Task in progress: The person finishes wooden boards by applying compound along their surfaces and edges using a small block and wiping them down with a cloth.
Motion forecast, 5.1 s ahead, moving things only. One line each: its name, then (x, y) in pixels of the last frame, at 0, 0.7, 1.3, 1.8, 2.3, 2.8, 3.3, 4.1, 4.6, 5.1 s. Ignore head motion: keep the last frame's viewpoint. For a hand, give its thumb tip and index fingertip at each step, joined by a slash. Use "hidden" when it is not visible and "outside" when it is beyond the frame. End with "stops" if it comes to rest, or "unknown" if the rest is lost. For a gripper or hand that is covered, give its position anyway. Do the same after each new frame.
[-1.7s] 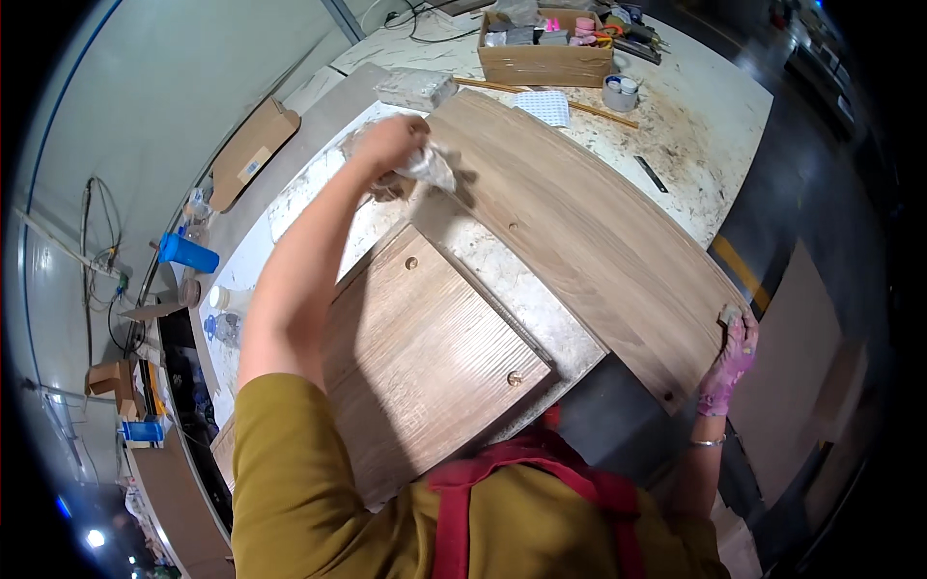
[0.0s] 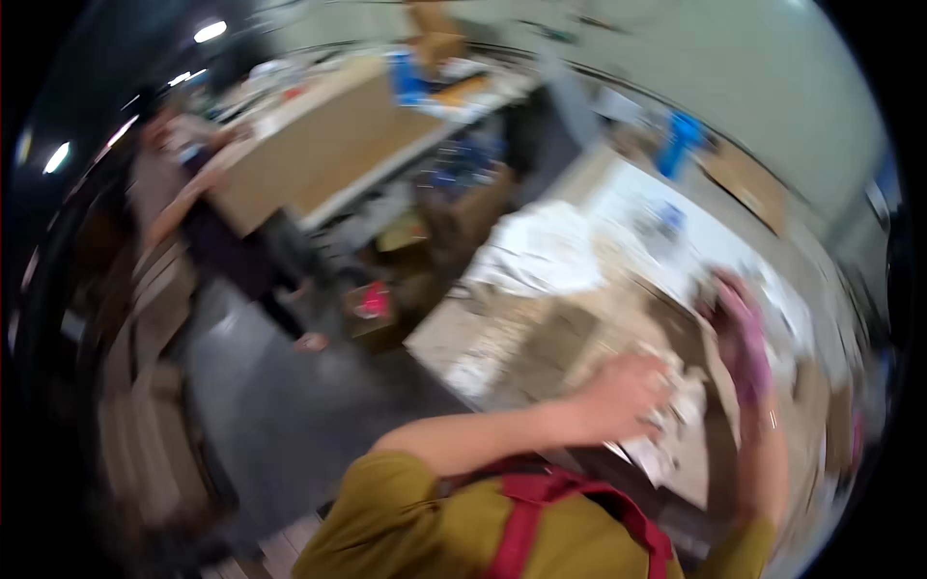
small stained white rag: (669, 413) (676, 420) (464, 403) (496, 409) (519, 403) stops
small compound block: (708, 297) (733, 336) (729, 359) (736, 370) (735, 372) hidden hidden hidden hidden hidden
left hand: (650, 434)/(667, 394) (664, 431)/(669, 397) (457, 396)/(451, 383) (490, 415)/(493, 396) (504, 412)/(510, 394) (508, 412)/(512, 394) stops
right hand: (722, 289)/(710, 275) (747, 334)/(734, 316) (751, 371)/(741, 341) (756, 383)/(749, 357) (752, 380)/(745, 354) (715, 373)/(725, 352) (669, 343)/(690, 340) (642, 338)/(660, 333) (633, 345)/(650, 342) (633, 341)/(650, 341)

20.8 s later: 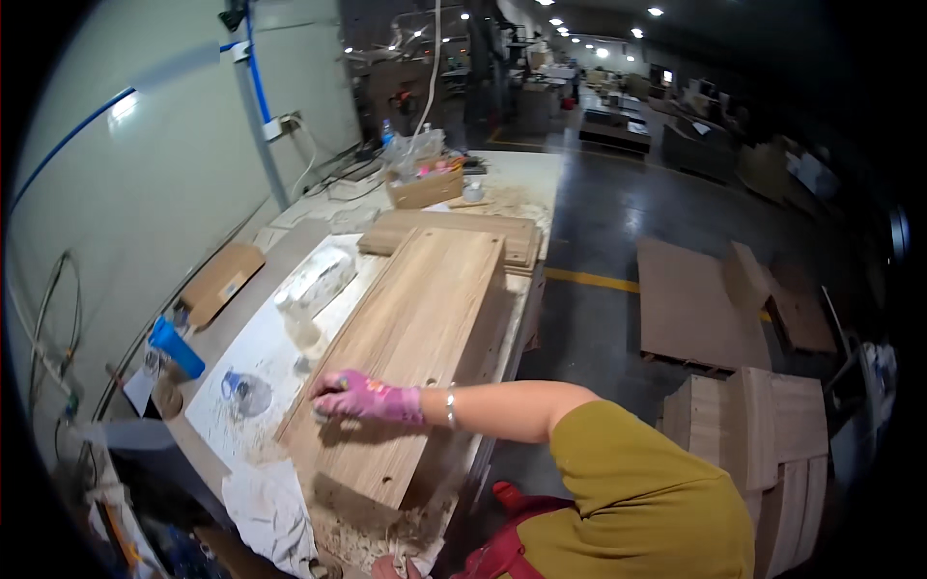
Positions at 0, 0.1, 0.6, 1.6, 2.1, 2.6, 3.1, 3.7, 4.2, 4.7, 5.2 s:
small stained white rag: (401, 566) (402, 567) (409, 573) (396, 576) (409, 506) (415, 517) (428, 550) (385, 352) (411, 414) outside (363, 514)
small compound block: (322, 413) (321, 415) (317, 407) (376, 339) (325, 314) (325, 317) (327, 332) (326, 339) (325, 337) (318, 319) (347, 322)
left hand: (411, 558)/(394, 553) (408, 563)/(389, 559) (406, 565)/(391, 562) (423, 529)/(406, 527) (406, 516)/(389, 512) (411, 520)/(405, 526) (411, 552)/(403, 561) (398, 367)/(366, 366) (429, 414)/(415, 427) outside (409, 507)/(366, 502)
right hand: (321, 408)/(316, 401) (313, 413)/(311, 410) (309, 414)/(303, 409) (374, 352)/(371, 347) (320, 303)/(325, 314) (330, 300)/(313, 316) (324, 309)/(311, 327) (321, 315)/(310, 336) (320, 317)/(308, 335) (323, 302)/(314, 314) (348, 304)/(331, 315)

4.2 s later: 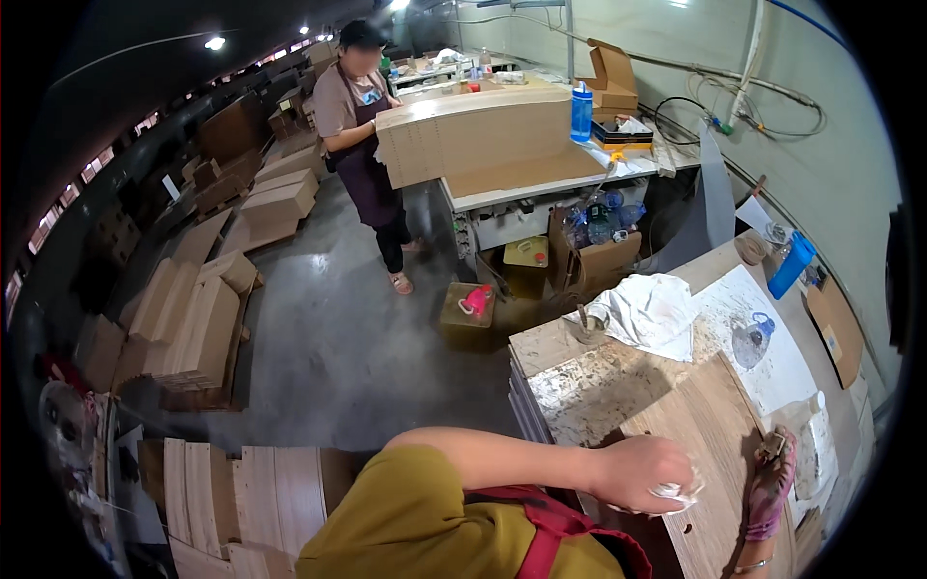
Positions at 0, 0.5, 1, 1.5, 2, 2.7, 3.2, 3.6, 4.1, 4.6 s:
small stained white rag: (676, 495) (498, 413) (618, 399) (620, 398) (620, 398) (620, 398) hidden hidden hidden hidden
small compound block: (773, 444) (788, 443) (771, 474) hidden hidden hidden hidden hidden hidden hidden
left hand: (669, 510)/(669, 490) (517, 402)/(509, 406) (600, 440)/(629, 409) (516, 337)/(522, 330) (454, 253)/(458, 253) (491, 132)/(510, 143) (512, 128)/(528, 141) (504, 145)/(513, 158) (500, 130)/(513, 135) (498, 120)/(510, 130)
right hand: (791, 444)/(782, 427) (800, 451)/(794, 438) (785, 480)/(785, 459) (795, 468)/(794, 447) (779, 481)/(784, 478) (739, 425)/(734, 426) unknown

